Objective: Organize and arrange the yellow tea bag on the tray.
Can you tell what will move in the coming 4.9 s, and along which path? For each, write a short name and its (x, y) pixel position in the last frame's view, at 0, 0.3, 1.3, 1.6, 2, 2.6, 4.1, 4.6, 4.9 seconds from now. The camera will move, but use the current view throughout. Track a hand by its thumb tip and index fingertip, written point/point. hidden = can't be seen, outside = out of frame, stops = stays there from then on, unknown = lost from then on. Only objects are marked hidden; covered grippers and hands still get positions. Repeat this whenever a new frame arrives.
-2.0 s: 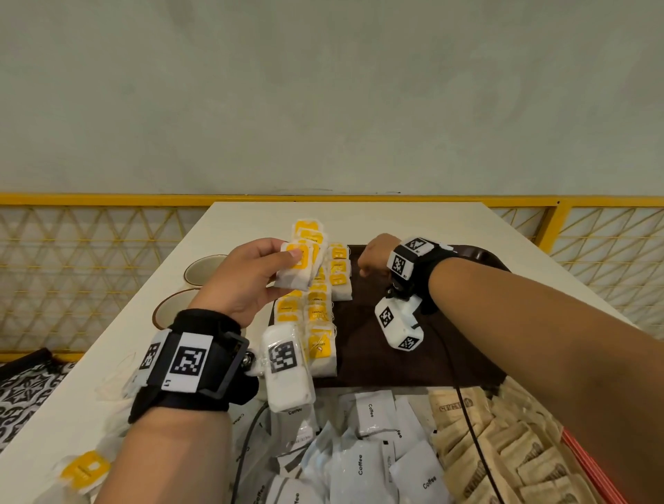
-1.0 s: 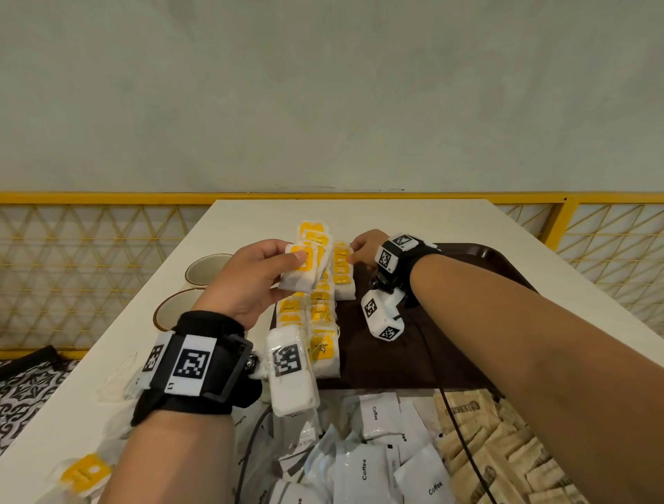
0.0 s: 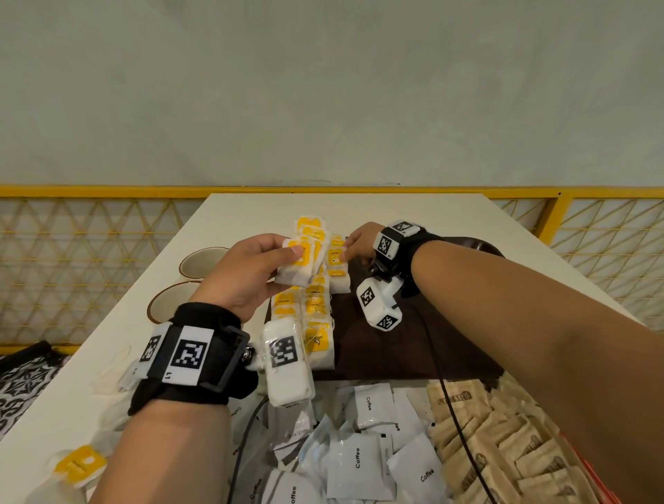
stack of yellow-tagged tea bags: (304, 253) (304, 252) (302, 253) (303, 255) (340, 248) (341, 252) (341, 261) (366, 284) (349, 289)
white tea bag: hidden hidden hidden hidden (384, 257) (400, 256) hidden hidden hidden
left hand: (302, 250)/(305, 250) (302, 250)/(305, 251) (300, 251)/(304, 252) (301, 252)/(303, 253) (340, 247)/(356, 250) (337, 247)/(337, 250) (323, 218)/(330, 239) (342, 262)/(341, 256) (338, 255)/(340, 249)
right hand: (337, 259)/(341, 255) (344, 258)/(351, 249) (340, 264)/(348, 256) (346, 254)/(352, 258) (380, 249)/(358, 217) (387, 247)/(406, 246) (345, 258)/(344, 251) (365, 280)/(361, 266) (351, 284)/(346, 270)

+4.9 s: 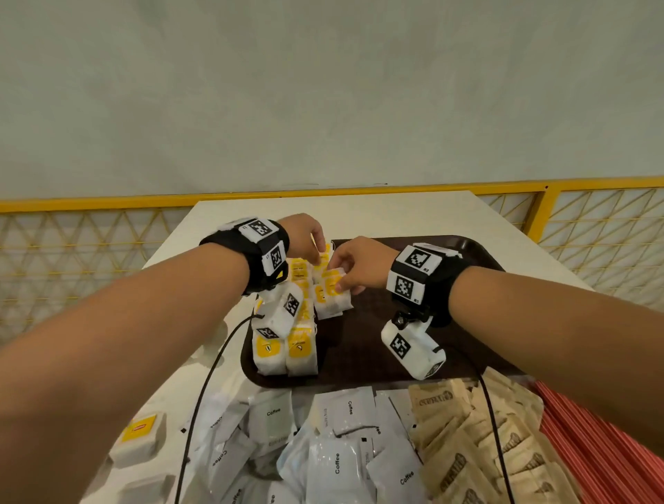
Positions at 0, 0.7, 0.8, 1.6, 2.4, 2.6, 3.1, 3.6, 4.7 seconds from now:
left hand: (320, 259)/(322, 253) (316, 289)/(319, 265) (316, 291)/(319, 268) (317, 273)/(326, 261) (316, 268)/(321, 265) (312, 263)/(316, 263) (319, 272)/(312, 269) (326, 283)/(319, 279) (320, 275)/(312, 272)
right hand: (334, 288)/(328, 274) (341, 311)/(333, 268) (340, 308)/(333, 266) (340, 287)/(329, 272) (336, 288)/(335, 278) (334, 287)/(330, 277) (339, 289)/(338, 276) (339, 291)/(338, 280) (335, 309)/(341, 300)

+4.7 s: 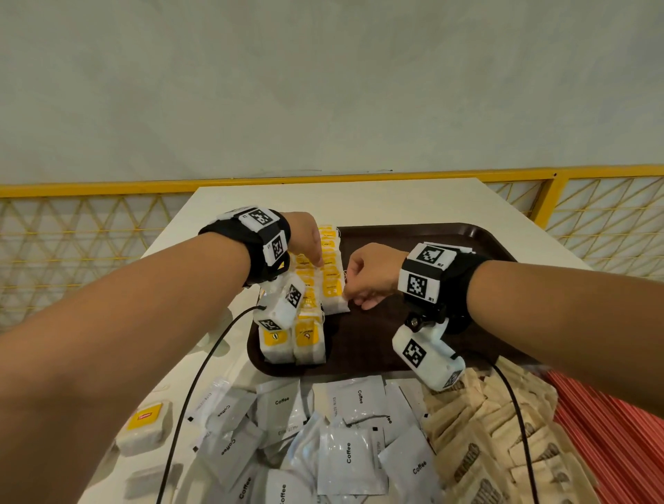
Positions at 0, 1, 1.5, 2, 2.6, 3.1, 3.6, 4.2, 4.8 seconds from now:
small bunch of tea bags with yellow tags: (80, 468) (80, 468) (80, 468) (80, 468) (80, 468) (80, 468) (80, 468) outside (40, 456)
bunch of white tea bags: (151, 481) (151, 481) (151, 481) (151, 481) (151, 481) (151, 481) (151, 481) (149, 491) (148, 414)
left hand: (326, 262)/(318, 259) (319, 252)/(309, 247) (314, 220)/(293, 227) (304, 212)/(283, 222) (297, 216)/(278, 231) (299, 228)/(281, 246) (114, 373)/(152, 344) outside/(36, 493) (31, 482)/(61, 436)
right hand: (343, 297)/(349, 287) (345, 272)/(347, 270) (337, 259)/(337, 253) (338, 252)/(342, 253) (330, 254)/(349, 258) (337, 263)/(337, 265) (223, 400)/(204, 391) (137, 500)/(124, 481) (140, 413)/(125, 389)

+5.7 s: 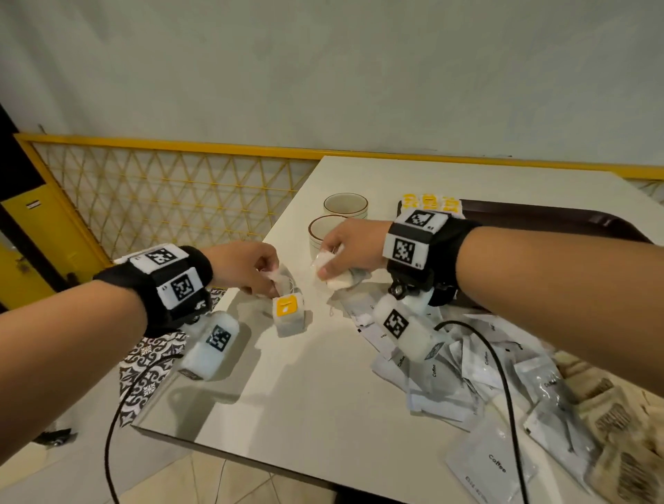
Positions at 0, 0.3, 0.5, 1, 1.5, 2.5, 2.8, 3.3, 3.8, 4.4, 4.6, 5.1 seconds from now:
small bunch of tea bags with yellow tags: (278, 283) (267, 270) (261, 283) (250, 316) (290, 318) (497, 180) (536, 164) (567, 177) (578, 179) (519, 187) (519, 189) (529, 210)
bunch of white tea bags: (334, 270) (314, 282) (304, 295) (301, 309) (359, 277) (588, 242) (649, 192) outside outside outside outside outside
tea bag with yellow TEA tag: (288, 313) (288, 313) (287, 324) (286, 324) (345, 299) (498, 235) (559, 192) (611, 185) (561, 187) (580, 188) (574, 194) (563, 207)
left hand: (275, 292)/(272, 275) (265, 289)/(264, 267) (257, 299)/(265, 287) (239, 329)/(251, 321) (290, 332)/(295, 321) (519, 185)/(503, 179) (541, 168)/(554, 164) (565, 175)/(599, 158) (585, 176)/(625, 152) (506, 172)/(549, 180) (507, 162)/(546, 182) (563, 186)/(557, 193)
right hand: (317, 273)/(324, 267) (296, 294)/(297, 285) (282, 308)/(282, 296) (290, 314)/(270, 296) (337, 277)/(338, 259) (538, 220)/(546, 217) (599, 167)/(599, 163) outside/(655, 150) (615, 159)/(619, 158) (632, 156)/(642, 152) (624, 162)/(634, 158) (608, 174)/(615, 175)

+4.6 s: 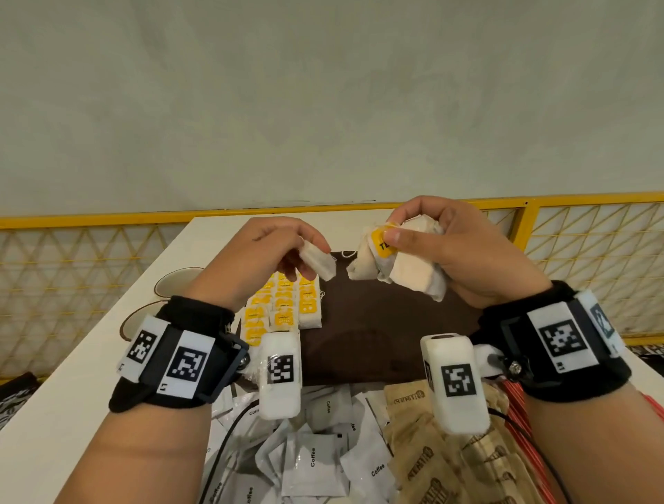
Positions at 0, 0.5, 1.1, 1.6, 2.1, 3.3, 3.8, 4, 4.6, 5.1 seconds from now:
small bunch of tea bags with yellow tags: (317, 260) (327, 282) (337, 300) (337, 271) (336, 256) (317, 253) (345, 278) (342, 284) (340, 265) (336, 259)
bunch of white tea bags: (418, 261) (416, 275) (391, 266) (399, 261) (396, 251) (401, 261) (408, 244) (404, 242) (408, 245) (398, 242)
tea bag with yellow TEA tag: (382, 250) (379, 263) (362, 294) (365, 288) (356, 269) (367, 291) (375, 266) (369, 262) (368, 246) (360, 241)
left hand: (297, 236)/(329, 255) (343, 258)/(342, 264) (356, 274)/(361, 279) (347, 258)/(357, 250) (331, 246)/(333, 243) (314, 225)/(319, 223) (353, 249)/(365, 251) (356, 259)/(360, 259) (347, 245)/(349, 240) (345, 235)/(344, 237)
right hand: (382, 232)/(388, 228) (376, 243)/(382, 243) (358, 280)/(335, 244) (363, 263)/(363, 263) (363, 254)/(353, 234) (368, 269)/(362, 262) (375, 246)/(377, 240) (369, 246)/(374, 237) (375, 244)/(377, 233) (368, 236)/(372, 228)

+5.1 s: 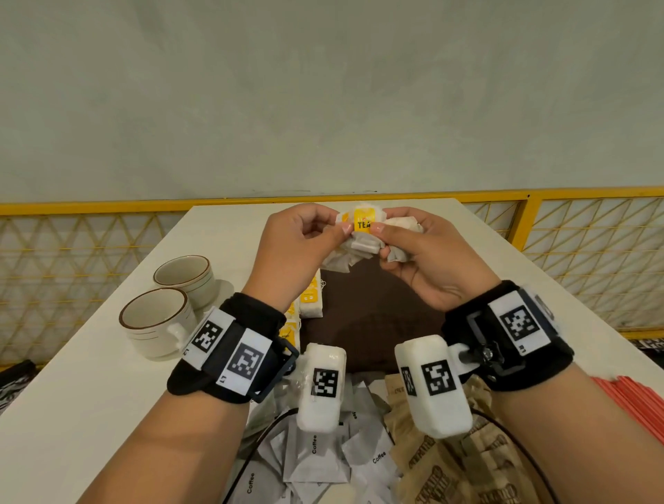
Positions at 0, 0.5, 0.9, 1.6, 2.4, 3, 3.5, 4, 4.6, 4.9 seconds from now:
small bunch of tea bags with yellow tags: (339, 247) (334, 251) (330, 270) (323, 287) (316, 303) (315, 304) (316, 307) (309, 309) (309, 303) (312, 304)
bunch of white tea bags: (403, 231) (412, 240) (392, 258) (338, 302) (349, 315) (353, 306) (348, 300) (341, 311) (336, 302) (356, 297)
tea bag with yellow TEA tag: (364, 229) (374, 253) (360, 271) (316, 317) (328, 327) (319, 332) stops
left hand: (349, 222)/(348, 225) (337, 224)/(343, 227) (335, 259)/(344, 248) (310, 291)/(314, 291) (313, 291)/(314, 291) (306, 291)/(317, 292) (311, 313)/(311, 304) (307, 312)/(306, 307) (307, 297)/(310, 294) (309, 298)/(314, 290)
right hand: (372, 224)/(376, 215) (379, 240)/(375, 226) (363, 258)/(369, 248) (316, 313)/(319, 305) (328, 332)/(333, 314) (334, 320)/(334, 311) (329, 311)/(330, 305) (326, 308)/(322, 307) (312, 304)/(317, 295) (339, 304)/(335, 297)

